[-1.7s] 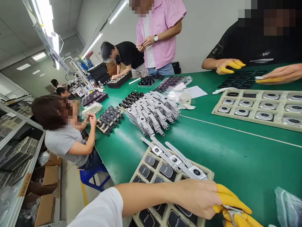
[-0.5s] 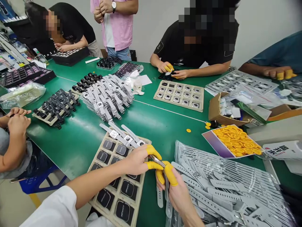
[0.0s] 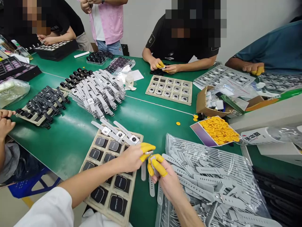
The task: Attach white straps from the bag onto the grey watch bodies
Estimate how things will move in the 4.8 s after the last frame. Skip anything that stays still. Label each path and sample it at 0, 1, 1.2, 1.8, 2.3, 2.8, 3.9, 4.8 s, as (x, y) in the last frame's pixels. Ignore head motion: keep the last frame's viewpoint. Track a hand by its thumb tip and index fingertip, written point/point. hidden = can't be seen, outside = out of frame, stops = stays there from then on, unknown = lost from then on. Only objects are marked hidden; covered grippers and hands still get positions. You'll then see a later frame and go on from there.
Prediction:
grey smartwatch body: (149, 153) (149, 159) (151, 159) (148, 154) (130, 152) stops
grey smartwatch body: (115, 146) (115, 146) (115, 146) (115, 146) hidden hidden (150, 155) (150, 158)
white watch strap: (143, 170) hidden hidden hidden (122, 147) (117, 140) stops
white buckle strap: (155, 165) (154, 166) (155, 166) (154, 162) (139, 160) (143, 161) hidden hidden
white watch strap: hidden hidden hidden hidden hidden hidden (159, 181) (156, 167)
left hand: (145, 154)/(153, 148) (147, 160)/(154, 158) (148, 160)/(156, 157) (141, 156)/(152, 146) (116, 141)/(120, 145) (112, 151)/(114, 149) (146, 156)/(157, 152) (148, 162)/(153, 159)
right hand: (153, 159)/(150, 165) (151, 158)/(153, 166) (154, 158)/(155, 165) (150, 161)/(149, 162) (146, 166)/(145, 167) (156, 169)/(155, 164) (158, 160)/(152, 167) (153, 158)/(155, 168)

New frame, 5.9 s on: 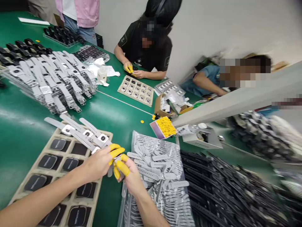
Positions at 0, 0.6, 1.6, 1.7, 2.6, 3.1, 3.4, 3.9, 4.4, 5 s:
grey smartwatch body: (117, 157) (117, 156) (118, 156) (116, 157) (78, 156) (80, 147) stops
grey smartwatch body: (59, 144) (59, 144) (59, 144) (59, 144) (59, 144) (59, 144) (62, 146) (104, 139) (116, 146) (119, 152)
white watch strap: (110, 170) (110, 169) hidden hidden (67, 151) (63, 134) stops
white buckle strap: (120, 172) (119, 164) (122, 162) (121, 164) (92, 161) (94, 157) (94, 157) hidden hidden hidden
white watch strap: hidden hidden hidden hidden hidden hidden hidden (153, 166) (119, 160) (121, 160)
left hand: (109, 158)/(124, 151) (105, 157)/(122, 151) (113, 161)/(122, 156) (113, 162)/(118, 160) (60, 146)/(70, 150) (52, 150)/(60, 149) (59, 147)/(62, 145) (104, 142)/(104, 139) (115, 153)/(120, 146) (112, 155)/(127, 148)
right hand: (117, 160)/(115, 165) (118, 159)/(117, 163) (120, 157)/(120, 162) (119, 157)/(119, 163) (100, 167)/(98, 160) (136, 153)/(138, 145) (140, 155)/(142, 153) (156, 167)/(147, 160) (115, 163)/(114, 164) (121, 158)/(118, 164)

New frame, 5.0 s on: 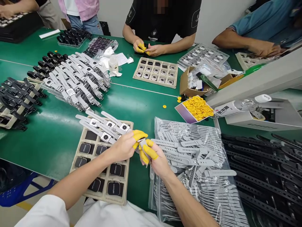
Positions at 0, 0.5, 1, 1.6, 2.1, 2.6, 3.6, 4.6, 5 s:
grey smartwatch body: (141, 139) (143, 141) (137, 137) (113, 115) (141, 139) (142, 143) (90, 137) (89, 134) (89, 134)
grey smartwatch body: (119, 155) (119, 155) (119, 155) (119, 155) (119, 155) (119, 155) (119, 155) (121, 155) (129, 145)
white watch strap: (144, 147) (149, 150) (150, 158) (127, 136) (136, 154) (139, 158) hidden (80, 129) (80, 129)
white buckle strap: hidden hidden hidden (147, 142) (145, 145) (147, 150) (103, 140) stops
white watch strap: hidden hidden hidden hidden hidden hidden (161, 142) (151, 141) (158, 149)
left hand: (134, 142)/(149, 135) (139, 143)/(147, 138) (141, 140)/(140, 138) (122, 117)/(119, 114) (134, 141)/(148, 136) (137, 147)/(144, 141) (82, 134)/(82, 138) (117, 159)/(115, 160) (126, 149)/(128, 147)
right hand: (144, 144)/(142, 150) (147, 141)/(146, 149) (144, 142)/(140, 146) (141, 145)/(142, 146) (143, 144)/(144, 150) (142, 143)/(144, 150) (168, 145)/(168, 141) (154, 152)/(153, 143) (155, 152)/(149, 154)

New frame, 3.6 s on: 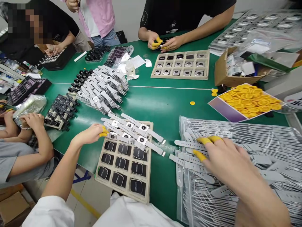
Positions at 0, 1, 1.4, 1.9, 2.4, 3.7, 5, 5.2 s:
grey smartwatch body: (140, 153) (142, 155) (148, 144) (159, 142) (160, 141) (158, 140) (158, 141) (160, 142)
white watch strap: (190, 144) (173, 142) (180, 150) (162, 151) (167, 151) (155, 156) stops
white buckle strap: hidden hidden hidden hidden hidden (160, 149) (163, 149) (166, 151)
left hand: (106, 133)/(106, 137) (138, 158)/(136, 159) (145, 148)/(148, 147) (153, 146)/(167, 139) (155, 146)/(167, 137) (153, 143)/(165, 136) (152, 143)/(165, 137) (155, 145)/(166, 137)
right hand: (200, 148)/(200, 143) (176, 153)/(176, 143) (176, 153)/(170, 155) (161, 150)/(160, 155) (164, 144)/(164, 151) (159, 147)/(158, 153) (162, 143)/(161, 150) (163, 142)/(164, 150)

